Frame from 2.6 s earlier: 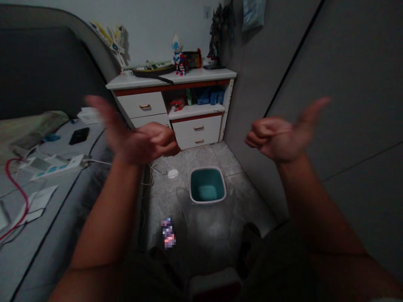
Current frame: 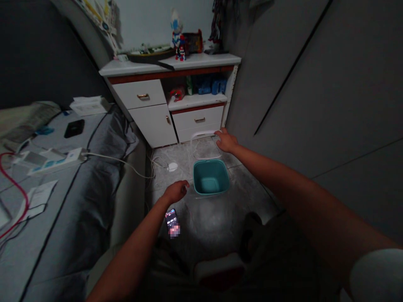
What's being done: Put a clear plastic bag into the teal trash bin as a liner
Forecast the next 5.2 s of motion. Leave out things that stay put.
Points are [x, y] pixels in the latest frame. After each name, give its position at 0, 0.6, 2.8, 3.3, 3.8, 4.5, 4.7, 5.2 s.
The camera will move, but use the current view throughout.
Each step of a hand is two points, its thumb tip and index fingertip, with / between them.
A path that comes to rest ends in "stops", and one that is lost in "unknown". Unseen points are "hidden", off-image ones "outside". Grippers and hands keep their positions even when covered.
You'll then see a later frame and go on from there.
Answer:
clear plastic bag: [209, 217] [209, 217] [213, 221] [217, 227] [223, 235] [222, 176] [220, 175] [220, 185]
left hand: [184, 191]/[188, 187] [185, 190]/[189, 191] [181, 182]/[180, 179] unknown

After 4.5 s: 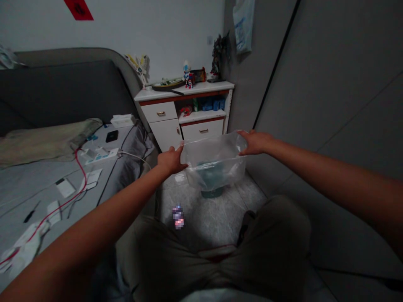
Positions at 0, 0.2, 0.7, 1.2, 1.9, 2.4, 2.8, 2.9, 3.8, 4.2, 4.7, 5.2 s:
clear plastic bag: [214, 163] [213, 163] [215, 174] [214, 172] [210, 170] [212, 173] [211, 173] [211, 174] [211, 175] [212, 174] [213, 178] [212, 178]
left hand: [188, 165]/[183, 141] [188, 170]/[185, 147] [196, 174]/[191, 160] [191, 171]/[192, 157] [193, 172]/[195, 161] [192, 170]/[196, 164] [192, 170]/[195, 167] [191, 170]/[192, 166] [196, 182]/[198, 182] [193, 182]/[195, 183] [193, 187]/[196, 189] [192, 189]/[195, 191]
right hand: [237, 155]/[236, 132] [239, 162]/[238, 138] [239, 171]/[239, 161] [207, 176]/[204, 169] unknown

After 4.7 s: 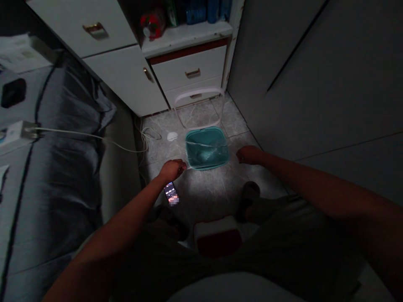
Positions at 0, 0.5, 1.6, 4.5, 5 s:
left hand: [182, 169]/[186, 171] [182, 171]/[185, 172] [181, 139]/[180, 140] [194, 171]/[196, 172] [194, 171]/[196, 172]
right hand: [241, 162]/[241, 161] [239, 162]/[239, 162] [227, 141]/[226, 142] unknown

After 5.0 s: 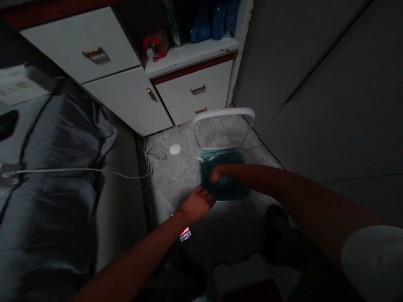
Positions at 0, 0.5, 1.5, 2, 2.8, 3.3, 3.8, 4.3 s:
white bin rim ring: [223, 129] [223, 129] [223, 129] [223, 129] [223, 129] [223, 129] [223, 129] [224, 138]
left hand: [210, 202]/[212, 202] [215, 198]/[213, 198] [194, 158]/[192, 162] [196, 155]/[193, 162] [195, 154]/[193, 160] [197, 154]/[194, 160] [196, 155]/[195, 159] [184, 141]/[189, 143]

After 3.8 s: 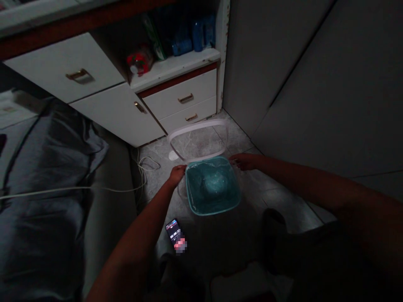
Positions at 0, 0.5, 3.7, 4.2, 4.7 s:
white bin rim ring: [199, 140] [205, 150] [213, 184] stops
left hand: [186, 165]/[186, 168] [170, 153]/[177, 154] [195, 206]/[187, 186] stops
right hand: [229, 159]/[231, 160] [230, 134]/[226, 141] unknown

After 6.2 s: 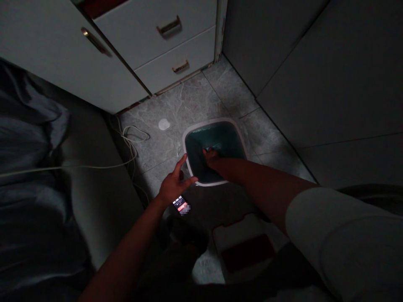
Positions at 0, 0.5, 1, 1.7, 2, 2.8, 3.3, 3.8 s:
white bin rim ring: [215, 152] [215, 152] [215, 152] [215, 152] [215, 152] [215, 152] [214, 151] [208, 131]
left hand: [196, 177]/[183, 156] [196, 177]/[184, 156] [196, 176]/[187, 157] [185, 159]/[143, 113] unknown

